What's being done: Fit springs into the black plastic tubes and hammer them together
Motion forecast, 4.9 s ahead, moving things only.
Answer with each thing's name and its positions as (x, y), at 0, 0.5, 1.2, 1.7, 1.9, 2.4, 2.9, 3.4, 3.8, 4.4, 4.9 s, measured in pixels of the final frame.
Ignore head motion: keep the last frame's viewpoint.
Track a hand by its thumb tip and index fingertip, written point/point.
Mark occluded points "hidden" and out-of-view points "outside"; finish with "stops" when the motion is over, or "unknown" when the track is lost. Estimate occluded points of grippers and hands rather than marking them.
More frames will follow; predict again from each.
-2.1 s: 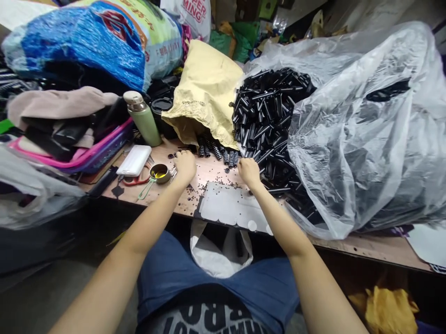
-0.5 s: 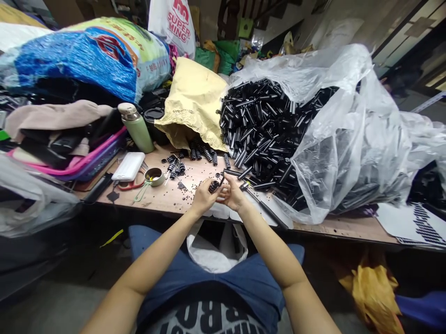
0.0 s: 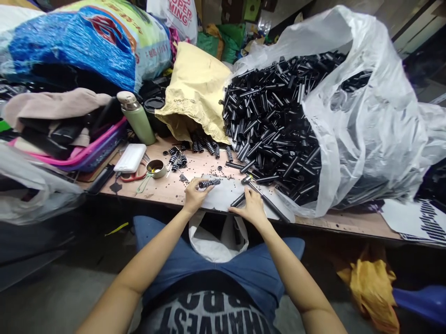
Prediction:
small hammer with black handle: (265, 199) (265, 199) (265, 199) (265, 199) (261, 196) (250, 195) (250, 195) (258, 194) (272, 202) stops
black plastic tube: (238, 199) (234, 202) (224, 189) (231, 194) (229, 192) (224, 194) (231, 201) hidden hidden hidden hidden
black coiled spring: (208, 184) (213, 185) (219, 195) hidden hidden hidden hidden hidden hidden hidden hidden
black plastic tube: hidden hidden hidden hidden hidden hidden hidden (232, 162) (240, 182) (243, 200) (243, 199)
black coiled spring: hidden hidden hidden hidden hidden hidden hidden hidden hidden (215, 149) (218, 172)
left hand: (212, 186)/(208, 181) (215, 169)/(221, 169) (227, 175)/(227, 180) (230, 196)/(233, 186) (225, 196)/(232, 191) (234, 206)/(234, 190) (230, 201)/(234, 197) (232, 170)/(233, 174) (233, 184)/(235, 180) (212, 157)/(212, 153) (222, 172)/(224, 171)
right hand: (231, 208)/(245, 187) (226, 218)/(238, 182) (218, 209)/(225, 173) (226, 204)/(235, 183) (257, 198)/(261, 195) (252, 207)/(250, 210) (253, 203)/(254, 207) (257, 192)/(257, 193) (245, 177)/(234, 181) (238, 208)/(250, 187) (236, 207)/(250, 185)

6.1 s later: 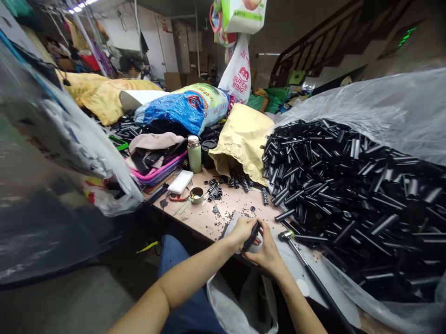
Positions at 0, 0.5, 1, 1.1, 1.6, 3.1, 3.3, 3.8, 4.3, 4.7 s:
small hammer with black handle: (314, 276) (299, 262) (289, 251) (302, 260) (264, 255) (296, 260) stops
black plastic tube: (252, 237) (262, 236) (259, 238) (259, 239) (246, 240) hidden hidden hidden hidden hidden
black plastic tube: hidden hidden hidden hidden hidden hidden hidden (284, 217) (292, 226) (289, 219)
black coiled spring: hidden hidden hidden hidden hidden (241, 189) (243, 201) (264, 222) (272, 218) (277, 216)
left hand: (257, 216)/(262, 226) (258, 243)/(264, 236) (252, 241)/(261, 238) (250, 241)/(260, 238) (265, 266)/(265, 241) (245, 193)/(246, 189) (248, 205)/(248, 199) (266, 227)/(267, 219) unknown

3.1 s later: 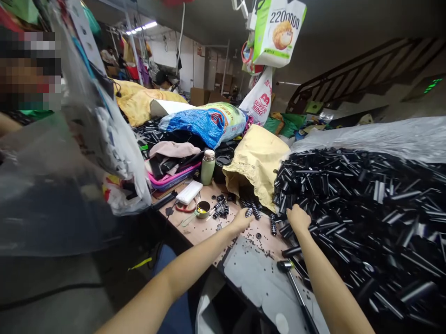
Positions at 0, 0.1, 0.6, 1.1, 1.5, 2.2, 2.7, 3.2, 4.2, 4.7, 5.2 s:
black plastic tube: hidden hidden (293, 255) (302, 269) (298, 258) (296, 257) (286, 256) (286, 270) (269, 271) (259, 277) (258, 286)
black coiled spring: (249, 212) (249, 226) (271, 256) (279, 254) (285, 252) (274, 256) (272, 256) (268, 249) (252, 270) (246, 276) (247, 283)
left hand: (252, 218)/(254, 213) (254, 232)/(255, 225) (273, 263)/(274, 254) unknown
right hand: (289, 210)/(293, 211) (290, 221)/(291, 220) (298, 258)/(299, 257) (295, 274)/(298, 275) (288, 259)/(291, 243) (282, 262)/(307, 243) (270, 274)/(288, 243) (274, 292)/(289, 251) (276, 289)/(278, 258) (268, 270)/(267, 281) (265, 274)/(267, 287)

